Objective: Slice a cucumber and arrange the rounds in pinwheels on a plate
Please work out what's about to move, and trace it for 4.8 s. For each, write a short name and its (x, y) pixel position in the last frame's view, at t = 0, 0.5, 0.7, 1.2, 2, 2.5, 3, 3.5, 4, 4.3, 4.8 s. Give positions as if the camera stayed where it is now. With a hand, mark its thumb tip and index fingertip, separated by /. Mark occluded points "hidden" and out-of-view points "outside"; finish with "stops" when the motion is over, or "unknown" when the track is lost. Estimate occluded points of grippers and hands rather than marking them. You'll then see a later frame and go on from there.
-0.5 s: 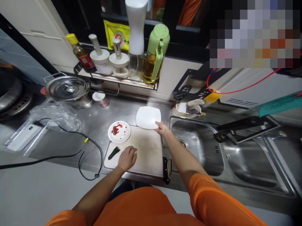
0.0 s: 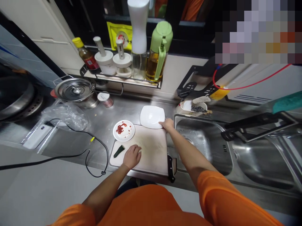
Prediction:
black-handled kitchen knife: (170, 157) (170, 157) (170, 157) (171, 153) (155, 152) (152, 150) (152, 149) (156, 153) stops
dark green cucumber piece: (119, 151) (119, 151) (119, 151) (119, 151) (143, 151) (143, 151) (143, 152) (142, 153) stops
left hand: (140, 152)/(142, 148) (140, 152)/(141, 148) (139, 152)/(141, 148) (124, 152)/(122, 147) (146, 153)/(146, 147) stops

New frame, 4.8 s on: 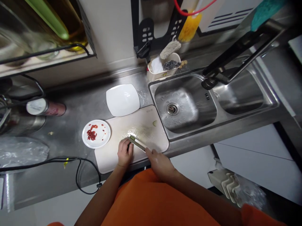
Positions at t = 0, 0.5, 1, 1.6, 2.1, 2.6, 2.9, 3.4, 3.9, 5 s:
black-handled kitchen knife: (140, 144) (140, 143) (138, 142) (136, 141) (134, 139) (136, 138) (140, 143) (140, 143) (138, 142) (132, 137)
right hand: (154, 157)/(147, 150) (152, 156)/(147, 149) (150, 154)/(145, 148) (147, 151)/(143, 147) (144, 147)/(141, 145) (149, 149)/(144, 145) (153, 155)/(147, 149) (153, 155)/(147, 149) (150, 153)/(145, 148) (142, 145)/(139, 145)

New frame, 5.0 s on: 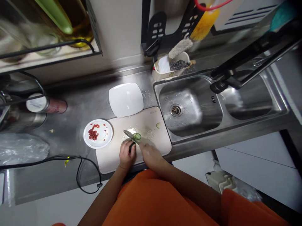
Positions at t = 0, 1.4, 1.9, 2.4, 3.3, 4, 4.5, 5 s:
black-handled kitchen knife: (134, 139) (142, 146) (141, 145) (138, 144) (136, 138) (142, 147) (142, 146) (140, 145)
right hand: (145, 148)/(142, 148) (154, 161)/(150, 156) (154, 158)/(149, 155) (150, 154)/(146, 152) (148, 149)/(143, 146) (154, 159)/(150, 155) (154, 159)/(150, 155) (152, 156)/(148, 153)

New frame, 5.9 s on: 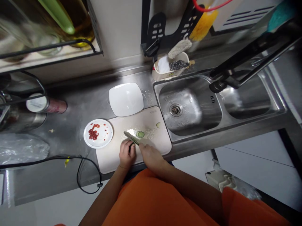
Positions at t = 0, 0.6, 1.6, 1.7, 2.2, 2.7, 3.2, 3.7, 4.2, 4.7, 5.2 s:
black-handled kitchen knife: (135, 140) (139, 140) (142, 146) (141, 146) (138, 143) (135, 140) (135, 137) (139, 143) (140, 144) (138, 142) (135, 141)
right hand: (145, 148)/(142, 148) (152, 151)/(146, 148) (154, 157)/(150, 155) (154, 157)/(149, 155) (150, 154)/(147, 152) (146, 149)/(142, 148) (147, 147)/(141, 144) (152, 154)/(148, 152) (152, 156)/(148, 154) (150, 153)/(147, 153) (146, 150)/(143, 150)

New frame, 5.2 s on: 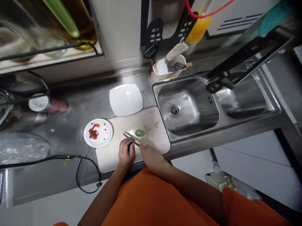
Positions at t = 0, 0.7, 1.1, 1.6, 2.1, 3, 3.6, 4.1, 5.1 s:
black-handled kitchen knife: (134, 140) (133, 136) (137, 139) (140, 143) (139, 143) (135, 140) (131, 137) (137, 140) (138, 143)
right hand: (145, 149)/(142, 149) (143, 145)/(139, 145) (150, 150)/(145, 147) (151, 155)/(148, 153) (151, 154)/(147, 153) (146, 149)/(142, 148) (140, 144)/(137, 144) (149, 150)/(144, 148) (149, 153)/(146, 152)

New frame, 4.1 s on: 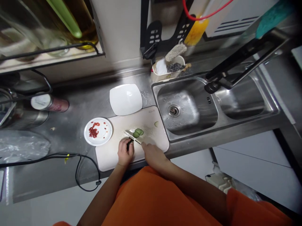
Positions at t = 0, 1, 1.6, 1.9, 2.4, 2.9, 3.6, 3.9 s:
black-handled kitchen knife: (136, 139) (137, 141) (134, 138) (132, 137) (131, 136) (147, 136) (156, 137) (157, 140)
dark green cucumber piece: (129, 144) (128, 144) (129, 144) (129, 144) (126, 144) (101, 153) stops
left hand: (131, 143)/(131, 140) (131, 144)/(131, 140) (131, 143)/(131, 140) (131, 143)/(131, 140) (128, 145)/(128, 140) (104, 154)/(100, 150) (145, 137)/(141, 133) (141, 131)/(137, 127)
right hand: (148, 149)/(143, 146) (148, 151)/(145, 151) (145, 147)/(142, 148) (140, 145)/(138, 146) (142, 144)/(138, 142) (153, 140)/(149, 134) (155, 140)/(150, 135) (158, 143)/(153, 139)

